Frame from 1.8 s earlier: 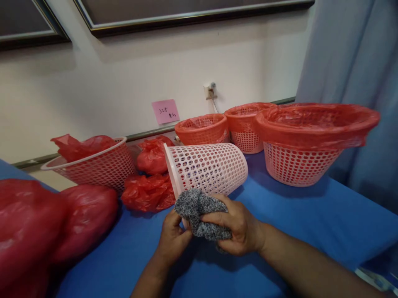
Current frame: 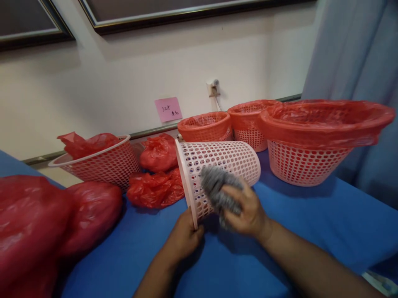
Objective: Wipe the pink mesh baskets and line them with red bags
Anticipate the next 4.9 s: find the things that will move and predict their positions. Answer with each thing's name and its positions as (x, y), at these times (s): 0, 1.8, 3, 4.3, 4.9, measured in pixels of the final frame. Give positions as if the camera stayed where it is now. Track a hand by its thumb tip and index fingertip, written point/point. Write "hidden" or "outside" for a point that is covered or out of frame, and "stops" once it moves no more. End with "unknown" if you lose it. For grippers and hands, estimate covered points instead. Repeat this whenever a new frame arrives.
unlined pink mesh basket: hidden (202, 175) (212, 167) hidden (201, 171)
gray speckled cloth: (220, 192) (244, 174) (210, 209) (253, 170) (212, 208)
right hand: (228, 207)/(223, 187) (243, 173)/(245, 161) (219, 236)/(204, 215) (250, 168)/(251, 157) (222, 237)/(207, 217)

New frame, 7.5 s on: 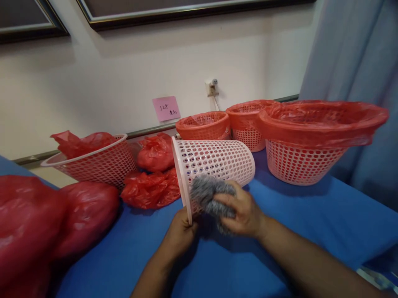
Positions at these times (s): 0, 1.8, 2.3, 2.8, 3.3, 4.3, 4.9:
unlined pink mesh basket: (211, 168) (200, 174) (200, 174) (199, 174) (198, 174) (206, 173) (202, 174)
gray speckled cloth: (213, 199) (244, 175) (226, 188) (219, 206) (229, 188) (245, 174) (242, 175)
left hand: (207, 217)/(215, 214) (204, 224)/(204, 199) unknown
right hand: (224, 212)/(214, 195) (243, 169)/(244, 161) (230, 192)/(227, 178) (227, 220)/(217, 203) (231, 191)/(228, 177) (246, 168)/(248, 160) (241, 173)/(245, 162)

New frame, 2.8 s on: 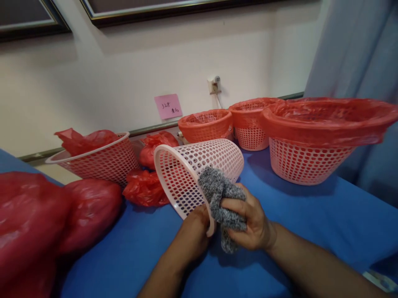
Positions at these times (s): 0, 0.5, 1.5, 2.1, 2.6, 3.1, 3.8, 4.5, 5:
unlined pink mesh basket: (200, 172) (200, 172) (207, 171) (203, 172) (206, 166) (209, 171) (206, 171) (210, 164) (205, 171)
gray speckled cloth: (221, 204) (232, 187) (247, 172) (244, 173) (215, 203) (251, 169) (239, 175) (213, 209) (250, 167)
right hand: (229, 218)/(219, 201) (233, 189)/(230, 175) (248, 166)/(250, 158) (244, 171)/(247, 161) (223, 222)/(212, 202) (250, 167)/(253, 154) (241, 176)/(242, 163) (220, 228)/(204, 212) (250, 163)/(253, 153)

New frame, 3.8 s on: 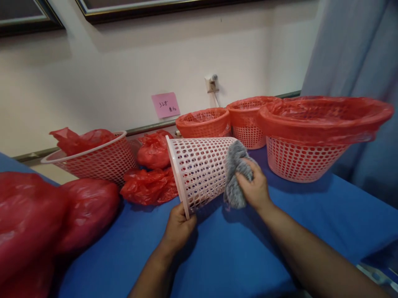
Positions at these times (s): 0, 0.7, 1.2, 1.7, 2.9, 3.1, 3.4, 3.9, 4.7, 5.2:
gray speckled cloth: (236, 174) (210, 207) (247, 166) (222, 186) (249, 167) (219, 191) (233, 179) (221, 200) (241, 171) (213, 208)
left hand: (201, 215)/(208, 200) (212, 215)/(209, 205) (200, 214)/(209, 201) (202, 217)/(215, 201) (196, 226)/(215, 204) (203, 221)/(218, 206) (203, 217)/(218, 205) (209, 216)/(218, 207) (200, 229)/(221, 203) (210, 216)/(212, 208)
right hand: (239, 175)/(239, 162) (217, 226)/(201, 211) (247, 162)/(251, 152) (226, 192)/(224, 174) (249, 161)/(250, 153) (223, 202)/(216, 185) (236, 178)/(235, 165) (225, 204)/(216, 188) (241, 175)/(239, 161) (222, 215)/(208, 200)

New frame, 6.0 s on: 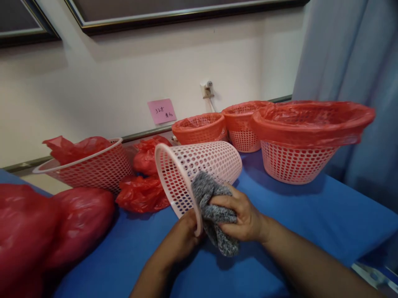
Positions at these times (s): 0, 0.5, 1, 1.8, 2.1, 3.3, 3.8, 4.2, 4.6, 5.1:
unlined pink mesh basket: (199, 176) (197, 177) (188, 179) (173, 184) (169, 185) (180, 185) (178, 175) stops
gray speckled cloth: (215, 210) (236, 176) (211, 213) (238, 189) (248, 195) (255, 225) (228, 190) (228, 180) (229, 187) (231, 196)
right hand: (220, 224)/(207, 208) (238, 175)/(236, 164) (216, 229)/(204, 208) (235, 177)/(230, 170) (239, 184)/(231, 177) (252, 215)/(233, 204) (230, 189)/(227, 173) (228, 186)/(226, 170) (228, 182)/(224, 175) (230, 184)/(225, 176)

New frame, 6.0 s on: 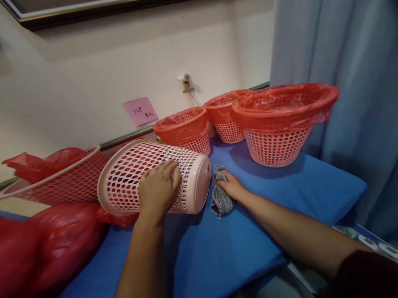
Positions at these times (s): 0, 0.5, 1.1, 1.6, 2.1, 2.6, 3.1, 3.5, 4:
gray speckled cloth: (221, 192) (217, 213) (217, 223) (215, 218) (220, 218) (220, 184) (217, 185) (215, 180) (220, 181)
right hand: (216, 183)/(212, 175) (210, 204)/(207, 188) (211, 220)/(201, 202) (211, 220)/(201, 208) (213, 218)/(200, 205) (218, 177)/(221, 162) (218, 181)/(219, 164) (218, 180)/(221, 161) (219, 177)/(221, 160)

